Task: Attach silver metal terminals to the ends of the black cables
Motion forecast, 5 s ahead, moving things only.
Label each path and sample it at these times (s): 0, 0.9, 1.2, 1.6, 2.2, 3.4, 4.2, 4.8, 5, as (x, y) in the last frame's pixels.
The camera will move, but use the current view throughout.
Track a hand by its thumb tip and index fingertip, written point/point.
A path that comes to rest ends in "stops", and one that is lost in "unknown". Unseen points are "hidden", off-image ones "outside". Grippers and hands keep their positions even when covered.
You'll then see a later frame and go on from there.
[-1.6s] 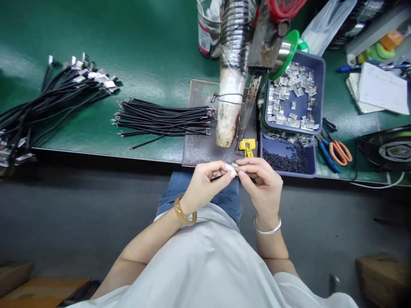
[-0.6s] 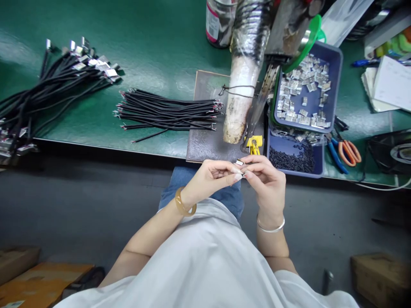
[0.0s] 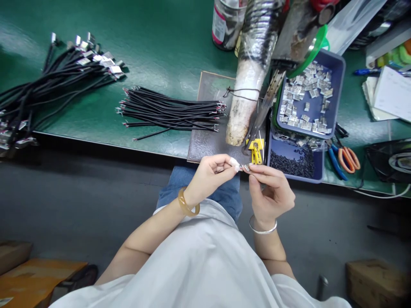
short black cable: (220, 169) (225, 160) (224, 160) (224, 163) (222, 160) (223, 159) (223, 163) stops
silver metal terminal: (245, 169) (246, 155) (247, 153) (246, 156) (246, 157) (246, 153) (245, 160) stops
left hand: (245, 169)/(240, 171) (243, 157)/(238, 165) (242, 154)/(238, 165) (240, 159)/(241, 167) (239, 159)/(242, 165) (240, 155)/(242, 162) (240, 161)/(242, 166) (239, 157)/(244, 160) (238, 159)/(244, 163)
right hand: (251, 174)/(252, 175) (246, 167)/(246, 170) (245, 166)/(245, 167) (244, 169)/(245, 172) (248, 164)/(248, 167) (248, 162)/(248, 164) (247, 164)/(247, 167) stops

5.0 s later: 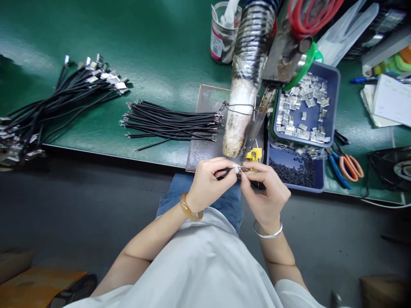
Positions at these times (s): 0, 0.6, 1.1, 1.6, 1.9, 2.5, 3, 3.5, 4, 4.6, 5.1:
short black cable: (222, 174) (218, 184) (219, 194) (233, 193) (228, 190) (222, 188) (221, 192) (216, 180) (223, 174) (221, 173) (183, 187)
silver metal terminal: (242, 169) (243, 180) (249, 204) (260, 202) (255, 193) (245, 176) (247, 183) (242, 178) (244, 169) (243, 169) hidden
thin silver solder wire: (256, 144) (268, 149) (274, 152) (281, 124) (278, 122) (256, 137) (253, 149) (251, 160) hidden hidden (259, 171)
left hand: (235, 170)/(241, 173) (238, 181)/(241, 185) (243, 204)/(239, 207) (259, 204)/(250, 205) (252, 193)/(247, 193) (238, 187)/(234, 190) (237, 192)/(235, 197) (238, 179)/(239, 180) (236, 171)/(241, 174) (234, 168)/(240, 172) (235, 200)/(236, 205)
right hand: (243, 176)/(242, 179) (261, 179)/(262, 179) (277, 183)/(275, 185) (293, 159)/(292, 160) (299, 161)/(301, 163) (251, 181)/(243, 186) (244, 186)/(246, 197) (249, 184)/(250, 186) (247, 176)/(248, 178) (246, 173)/(245, 177) (261, 189)/(265, 193)

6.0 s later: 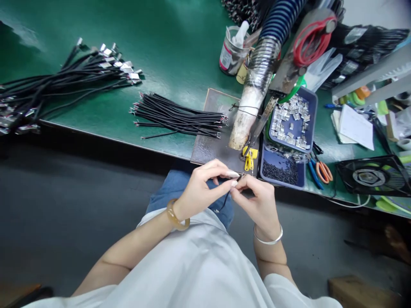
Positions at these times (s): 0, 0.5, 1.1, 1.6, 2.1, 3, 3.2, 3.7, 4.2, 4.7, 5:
short black cable: (227, 196) (212, 190) (220, 171) (222, 170) (223, 170) (221, 170) (222, 170) (224, 168) (225, 162) stops
silver metal terminal: hidden hidden (284, 158) (262, 168) (247, 165) (241, 169) (246, 169) (248, 164) (244, 158) stops
thin silver solder wire: (272, 162) (291, 160) (270, 140) (265, 145) (257, 144) (255, 144) (256, 144) (255, 144) (260, 142) (257, 143) (257, 143)
left hand: (233, 179)/(236, 176) (227, 165)/(226, 165) (239, 169)/(235, 175) (243, 170)/(235, 174) (246, 170)/(240, 172) (242, 168)/(237, 170) (241, 170)/(237, 172) (242, 168)/(239, 171) (242, 160)/(242, 165) (243, 160)/(240, 165) (242, 163)/(241, 169)
right hand: (232, 186)/(237, 195) (285, 185)/(289, 178) (282, 158)/(285, 161) (265, 168)/(267, 173) (252, 171)/(252, 171) (247, 175)/(248, 174) (251, 174)/(253, 173) (249, 174)/(251, 172) (245, 168)/(245, 170) (243, 169)/(244, 173) (247, 168)/(247, 170)

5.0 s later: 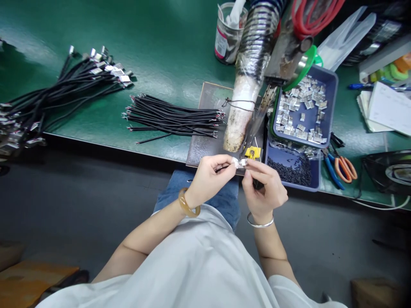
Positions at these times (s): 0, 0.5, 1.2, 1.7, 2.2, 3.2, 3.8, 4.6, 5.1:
short black cable: (221, 168) (220, 166) (216, 174) (223, 222) (214, 202) (219, 170) (220, 164) (219, 164) (217, 167)
silver metal terminal: (243, 163) (241, 161) (239, 172) (239, 233) (233, 209) (240, 166) (239, 158) (240, 160) (240, 165)
thin silver solder wire: (256, 142) (255, 143) (276, 146) (264, 111) hidden hidden hidden hidden hidden
left hand: (239, 166)/(238, 172) (238, 163)/(240, 169) (240, 178)/(239, 179) (240, 238)/(236, 239) (237, 212)/(231, 212) (245, 170)/(239, 175) (241, 161)/(239, 167) (239, 163)/(239, 168) (241, 168)/(237, 173)
right hand: (246, 171)/(245, 174) (244, 169)/(244, 171) (291, 164)/(293, 168) (319, 107)/(319, 116) unknown

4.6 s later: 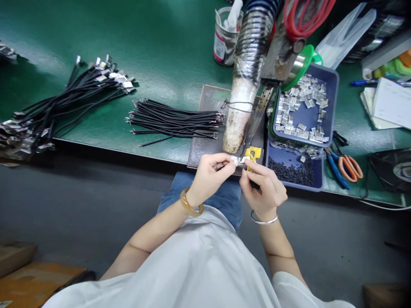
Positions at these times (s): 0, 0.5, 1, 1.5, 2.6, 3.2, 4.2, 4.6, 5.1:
short black cable: (220, 165) (218, 168) (219, 168) (222, 162) (222, 165) (221, 166) (217, 177) (218, 180) (217, 170)
silver metal terminal: (240, 161) (240, 166) (240, 165) (239, 160) (241, 163) (241, 162) (243, 173) (244, 178) (240, 166)
silver metal terminal shell: (245, 160) (243, 164) (244, 164) (243, 159) (244, 162) (245, 160) (248, 171) (249, 176) (244, 164)
thin silver solder wire: hidden hidden hidden hidden hidden hidden (256, 162) (250, 167) (246, 169)
left hand: (239, 163)/(239, 169) (241, 169)/(238, 174) (241, 167)/(236, 174) (239, 166)/(239, 168) (239, 166)/(239, 173) (237, 165)/(241, 169) (242, 177)/(240, 185) (239, 180)/(240, 185) (238, 168)/(240, 171)
right hand: (242, 171)/(243, 176) (244, 175)/(245, 178) (254, 174)/(253, 173) (246, 170)/(246, 173) (246, 171)/(246, 173) (244, 170)/(244, 171) (251, 173)/(252, 173) (252, 178)/(252, 181) (246, 174)/(246, 175)

